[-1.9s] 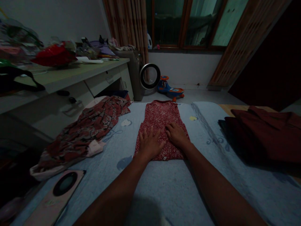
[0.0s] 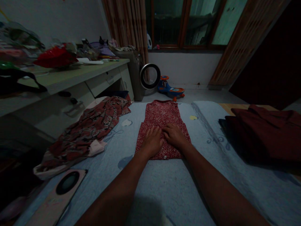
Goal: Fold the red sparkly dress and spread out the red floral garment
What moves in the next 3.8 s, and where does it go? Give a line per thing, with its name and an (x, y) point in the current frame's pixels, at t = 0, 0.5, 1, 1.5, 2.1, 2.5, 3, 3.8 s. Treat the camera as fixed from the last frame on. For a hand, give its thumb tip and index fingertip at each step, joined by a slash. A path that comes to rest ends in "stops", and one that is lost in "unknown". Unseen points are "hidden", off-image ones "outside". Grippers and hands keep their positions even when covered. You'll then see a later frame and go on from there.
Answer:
left hand: (162, 140)/(162, 129) (166, 142)/(162, 130) (167, 141)/(163, 130) (171, 146)/(167, 133) (173, 149)/(168, 133) (174, 150)/(170, 134) (176, 152)/(171, 135) (176, 153)/(167, 132)
right hand: (165, 133)/(162, 130) (164, 132)/(161, 127) (166, 131)/(166, 123) (170, 130)/(168, 129) (172, 128)/(171, 127) (176, 127)/(173, 127) (175, 128)/(174, 128) (174, 126)/(173, 125)

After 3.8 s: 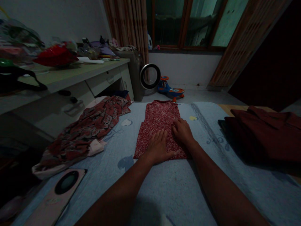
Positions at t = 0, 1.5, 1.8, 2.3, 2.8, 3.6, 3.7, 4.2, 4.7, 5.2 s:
right hand: (174, 126)/(173, 126) (170, 130)/(170, 129) (170, 133)/(168, 129) (168, 138)/(169, 128) (172, 135)/(171, 133) (169, 143)/(169, 132) (169, 145)/(168, 132) (168, 150)/(168, 131) (170, 141)/(169, 132) (174, 133)/(171, 130)

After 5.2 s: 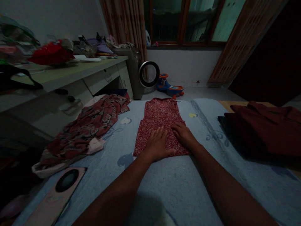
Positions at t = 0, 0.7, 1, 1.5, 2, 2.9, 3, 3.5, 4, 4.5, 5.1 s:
right hand: (174, 131)/(170, 128) (169, 137)/(171, 126) (171, 133)/(171, 125) (172, 132)/(174, 123) (172, 132)/(170, 127) (170, 125)/(170, 126) (167, 125)/(164, 123) (161, 133)/(157, 126) (161, 131)/(159, 124) (161, 132)/(160, 123) (164, 129)/(163, 122)

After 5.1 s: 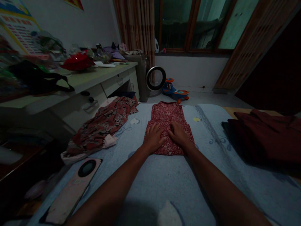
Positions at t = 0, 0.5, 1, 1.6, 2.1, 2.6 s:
left hand: (165, 138)/(164, 130) (146, 153)/(155, 145) (145, 150)/(150, 148) (142, 146)/(152, 139) (150, 138)/(156, 134) (152, 136)/(157, 129)
right hand: (169, 130)/(168, 124) (180, 153)/(179, 150) (195, 151)/(188, 148) (194, 148)/(188, 143) (190, 145)/(185, 139) (191, 130)/(186, 127)

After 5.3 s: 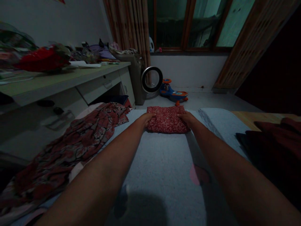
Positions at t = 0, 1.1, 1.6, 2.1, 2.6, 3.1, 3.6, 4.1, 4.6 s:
red sparkly dress: (167, 120) (168, 196) (163, 210) (163, 212) (166, 203) (164, 202) (165, 207) (163, 200) (163, 200)
right hand: (176, 116)/(176, 114) (196, 182)/(193, 159) (199, 210)/(197, 184) (201, 219)/(203, 183) (191, 163)/(194, 150) (193, 159)/(192, 159) (182, 168)/(177, 156) (166, 179)/(163, 163) (173, 173)/(173, 156)

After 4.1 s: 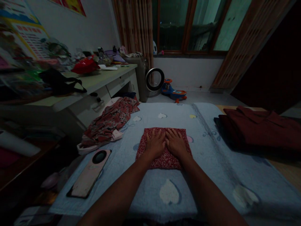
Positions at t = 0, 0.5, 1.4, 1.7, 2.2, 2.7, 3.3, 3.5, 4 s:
left hand: (165, 142)/(165, 134) (165, 143)/(165, 134) (169, 153)/(165, 141) (168, 155)/(164, 141) (165, 158)/(159, 145) (164, 159)/(160, 145) (175, 171)/(177, 157) stops
right hand: (166, 139)/(165, 132) (170, 137)/(171, 130) (166, 140)/(165, 133) (167, 135)/(165, 127) (156, 140)/(153, 131) (161, 132)/(160, 125) (169, 142)/(166, 135) (168, 140)/(166, 132) (171, 135)/(170, 128)

